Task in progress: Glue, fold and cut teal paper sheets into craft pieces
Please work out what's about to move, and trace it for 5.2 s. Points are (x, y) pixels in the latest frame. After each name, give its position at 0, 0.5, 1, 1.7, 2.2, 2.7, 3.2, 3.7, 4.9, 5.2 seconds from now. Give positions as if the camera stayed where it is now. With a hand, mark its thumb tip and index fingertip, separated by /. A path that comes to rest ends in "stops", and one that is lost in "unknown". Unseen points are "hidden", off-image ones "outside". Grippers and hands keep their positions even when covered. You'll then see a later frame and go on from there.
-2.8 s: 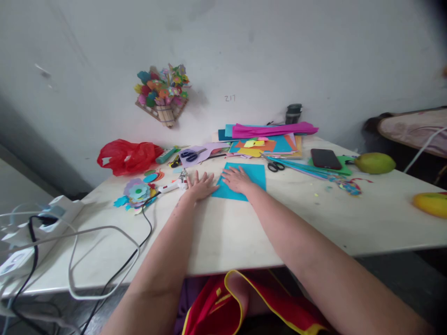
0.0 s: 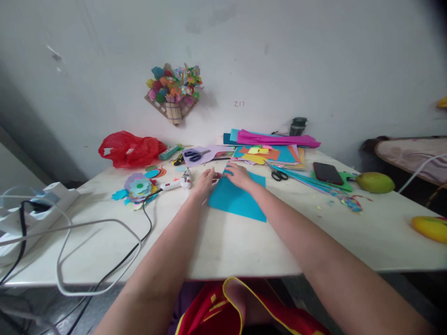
teal paper sheet: (239, 195) (242, 196) (256, 202) (259, 204) stops
left hand: (215, 167)/(218, 175) (215, 168)/(218, 174) (215, 167)/(218, 173) (222, 166)/(223, 171) (220, 166)/(225, 170) (224, 167)/(226, 170) (224, 166)/(226, 168) (222, 165)/(227, 169) (218, 164)/(224, 166) (218, 166)/(221, 165)
right hand: (226, 173)/(223, 170) (227, 169)/(226, 170) (215, 174)/(219, 182) (220, 166)/(221, 171) (222, 165)/(221, 170) (220, 167)/(223, 170) (219, 169)/(222, 171) (219, 168)/(222, 168) (217, 171)/(215, 170) (221, 172)/(218, 175)

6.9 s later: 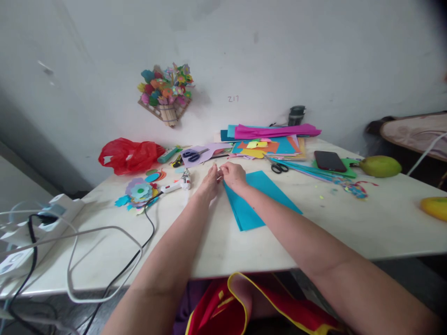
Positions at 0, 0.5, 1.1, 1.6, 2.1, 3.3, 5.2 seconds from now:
teal paper sheet: (260, 198) (260, 198) (260, 198) (260, 198) (260, 198) (260, 198) (255, 184)
left hand: (216, 164)/(220, 166) (217, 164)/(222, 165) (218, 165)/(222, 166) (218, 164)/(224, 166) (217, 164)/(223, 167) (217, 165)/(218, 171) (237, 189)/(227, 190)
right hand: (223, 167)/(220, 169) (222, 165)/(218, 166) (220, 169)/(219, 169) (224, 166)/(220, 166) (220, 168)/(218, 170) (228, 156)/(229, 160) (230, 154)/(236, 155)

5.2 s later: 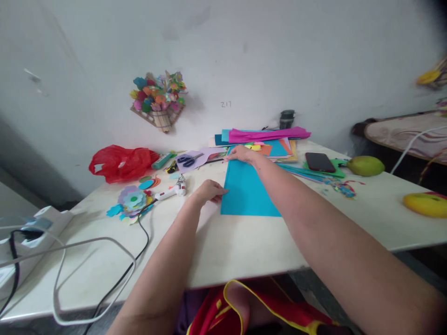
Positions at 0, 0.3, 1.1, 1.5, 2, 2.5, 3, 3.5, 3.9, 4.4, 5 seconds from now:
teal paper sheet: (250, 188) (250, 180) (224, 162) (214, 146) (213, 153) (221, 158) (219, 156) (214, 156) (203, 166) (198, 168) (202, 168)
black-handled scissors: (271, 169) (271, 169) (271, 169) (271, 169) (271, 169) (271, 169) (267, 167) (256, 166) (247, 170) (243, 184) (235, 186)
left hand: (232, 193)/(223, 194) (227, 206)/(219, 205) (209, 170)/(207, 174) (201, 163)/(201, 163) (204, 169)/(203, 168) (209, 171)/(207, 172) (208, 170)/(207, 171) (206, 172)/(205, 169) (202, 172)/(201, 170) (200, 172)/(199, 171) (203, 171)/(203, 171)
right hand: (224, 158)/(230, 159) (226, 152)/(233, 153) (265, 154)/(266, 155) (200, 203)/(196, 195) (246, 174)/(251, 168) (249, 171)/(247, 168) (270, 169)/(270, 167) (254, 167)/(253, 163) (243, 168)/(247, 172) (242, 184)/(243, 190) (233, 185)/(235, 191)

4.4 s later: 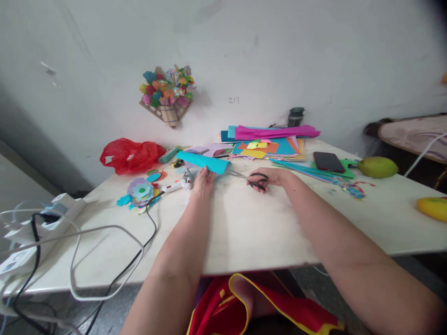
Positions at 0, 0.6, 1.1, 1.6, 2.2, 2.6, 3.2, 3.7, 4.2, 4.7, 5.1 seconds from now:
teal paper sheet: (204, 163) (209, 163) (210, 161) stops
black-handled scissors: (250, 179) (243, 180) (240, 180) stops
right hand: (247, 181)/(249, 186) (239, 181)/(240, 187) (236, 180)/(237, 185) stops

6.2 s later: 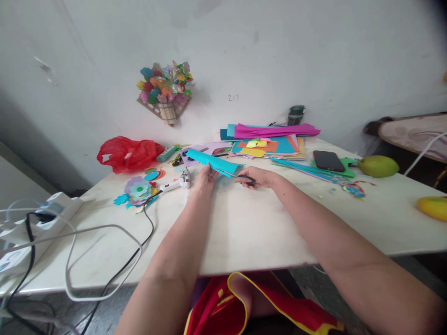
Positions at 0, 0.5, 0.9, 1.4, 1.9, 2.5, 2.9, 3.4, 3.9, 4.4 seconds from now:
right hand: (234, 181)/(240, 184) (234, 182)/(242, 184) (235, 181)/(240, 184) (235, 180)/(238, 184) (236, 182)/(241, 184) (234, 182)/(242, 184) (234, 181)/(240, 185) (234, 182)/(241, 184) (234, 182)/(241, 184) (236, 181)/(240, 175)

